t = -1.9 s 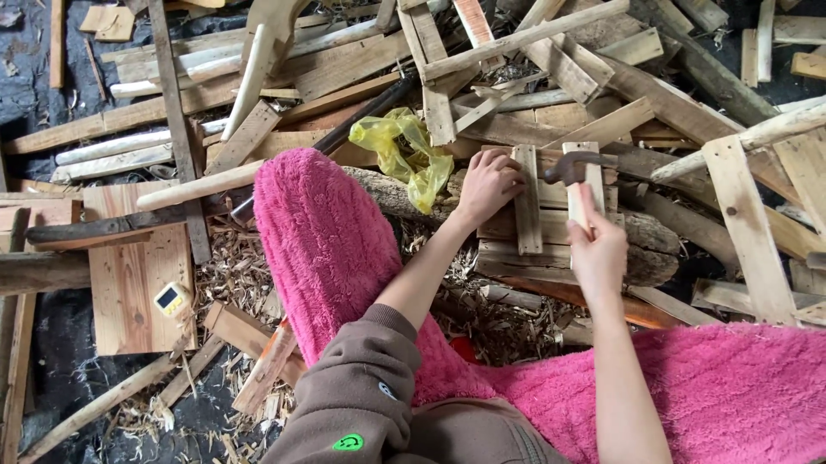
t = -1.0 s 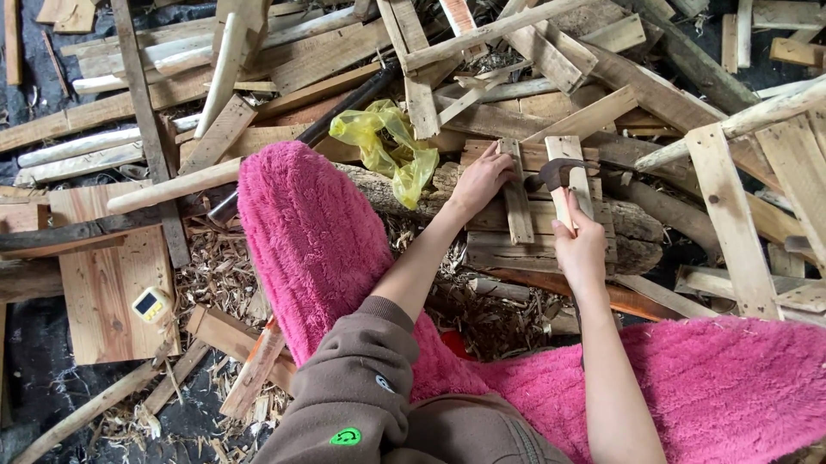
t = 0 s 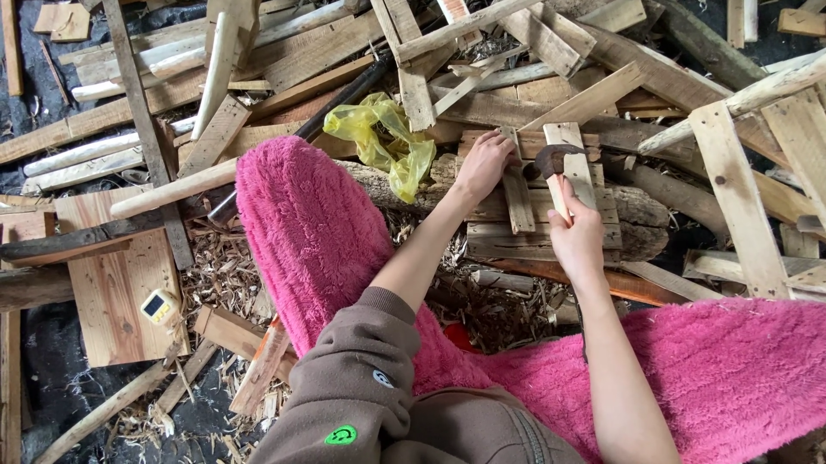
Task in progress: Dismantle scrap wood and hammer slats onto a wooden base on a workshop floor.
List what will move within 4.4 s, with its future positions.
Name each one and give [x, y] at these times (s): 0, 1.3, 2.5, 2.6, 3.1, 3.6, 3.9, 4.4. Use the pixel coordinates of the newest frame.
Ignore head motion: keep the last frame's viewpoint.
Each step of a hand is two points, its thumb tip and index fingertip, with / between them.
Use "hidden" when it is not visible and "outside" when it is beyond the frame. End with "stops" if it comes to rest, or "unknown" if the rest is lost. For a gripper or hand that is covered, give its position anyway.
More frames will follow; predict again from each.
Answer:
claw hammer with black grip: [561, 204] [574, 210] [563, 181] [562, 180] [548, 174] [549, 182] [541, 178] [564, 160]
left hand: [515, 158]/[510, 152] [536, 215]/[516, 135] [535, 208]/[519, 139] [534, 206]/[518, 140] [535, 206]/[517, 141] [536, 206]/[517, 143] [534, 201]/[516, 139] [532, 207]/[517, 131]
right hand: [551, 212]/[563, 180] [569, 216]/[580, 189] [549, 180]/[549, 147] [557, 180]/[557, 141] [542, 174]/[538, 141] [543, 187]/[538, 158] [534, 181]/[532, 156] [556, 163]/[554, 134]

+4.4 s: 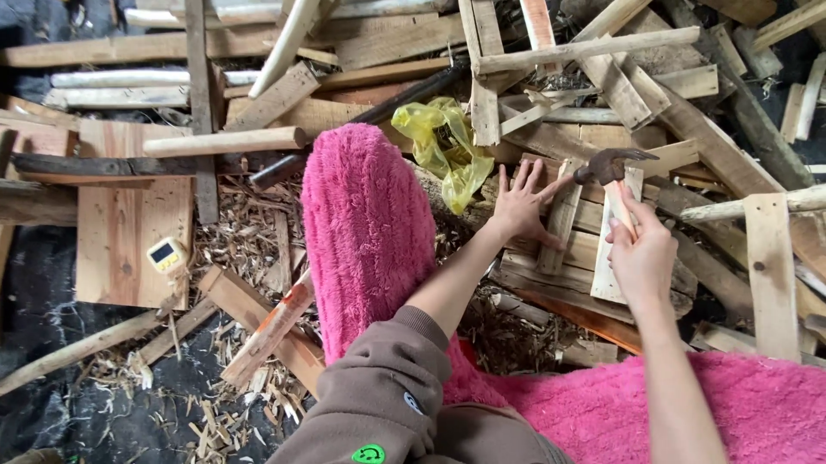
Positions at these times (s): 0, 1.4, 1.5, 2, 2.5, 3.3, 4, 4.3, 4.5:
claw hammer with black grip: [625, 222] [651, 195] [638, 205] [644, 212] [628, 228] [624, 218] [640, 197] [638, 186] [627, 200]
right hand: [616, 223]/[622, 194] [639, 199]/[641, 167] [629, 202]/[631, 174] [635, 219]/[636, 190] [617, 230]/[613, 206] [616, 220]/[622, 188] [631, 197]/[630, 163] [634, 196]/[630, 166] [625, 208]/[620, 177]

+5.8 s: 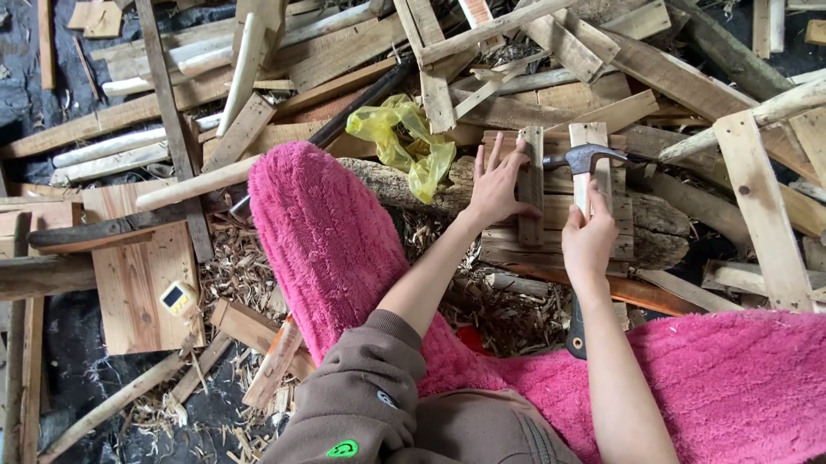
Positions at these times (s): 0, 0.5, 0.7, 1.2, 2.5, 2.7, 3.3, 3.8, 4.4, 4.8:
claw hammer with black grip: [582, 217] [580, 212] [580, 213] [577, 214] [579, 174] [551, 190] [567, 185] [568, 195] stops
left hand: [541, 216]/[526, 155] [542, 213]/[524, 140] [542, 213]/[522, 137] [545, 214]/[525, 137] [545, 203]/[533, 130] [543, 201]/[531, 129] [543, 204]/[530, 125] [537, 201]/[529, 148] stops
right hand: [575, 202]/[589, 180] [572, 202]/[588, 182] [573, 202]/[588, 182] [569, 204]/[586, 181] [561, 174]/[566, 135] [539, 186]/[537, 166] [556, 176]/[560, 140] [558, 183]/[573, 158] stops

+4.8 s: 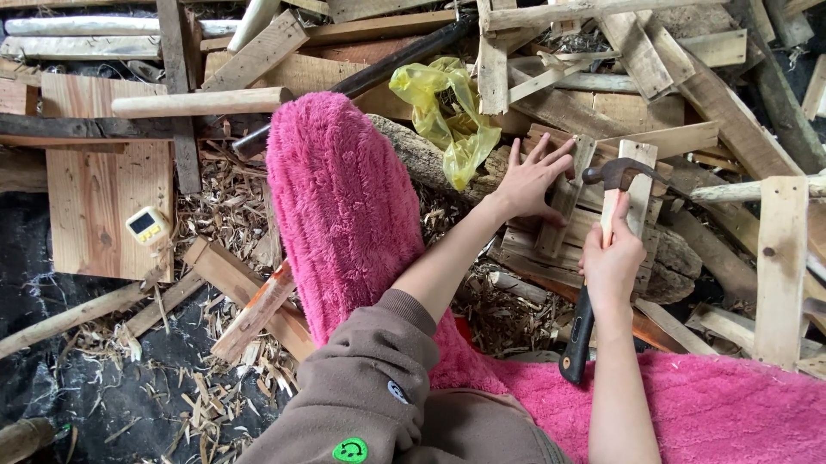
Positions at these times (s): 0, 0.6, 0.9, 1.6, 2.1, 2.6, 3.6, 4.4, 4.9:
claw hammer with black grip: [605, 238] [598, 240] [603, 228] [595, 228] [589, 229] [585, 232] [595, 228] [602, 229] [609, 233]
left hand: [562, 225]/[567, 170] [562, 184]/[555, 175] [563, 185]/[555, 173] [561, 184]/[555, 166] [565, 189]/[560, 153] [566, 192]/[565, 173] [567, 192]/[567, 176] [568, 194]/[566, 186] [570, 195]/[567, 185]
right hand: [602, 225]/[625, 196] [593, 222]/[617, 197] [589, 222]/[611, 178] [579, 224]/[602, 178] [576, 223]/[597, 180] [571, 223]/[588, 185] [586, 210]/[600, 180] [585, 218]/[599, 193] [590, 224]/[611, 191]

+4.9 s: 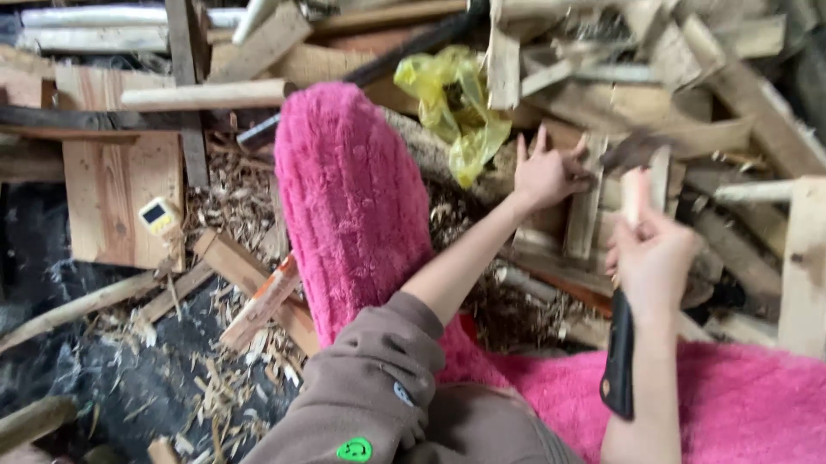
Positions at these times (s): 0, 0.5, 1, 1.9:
claw hammer with black grip: [632, 232] [637, 231] [624, 249] [611, 240]
left hand: [589, 187]/[587, 176] [578, 192]/[584, 161] [583, 227]/[594, 142] [564, 228]/[586, 132]
right hand: [612, 222]/[635, 187] [622, 228]/[654, 175] [612, 242]/[644, 200] [594, 233]/[619, 195]

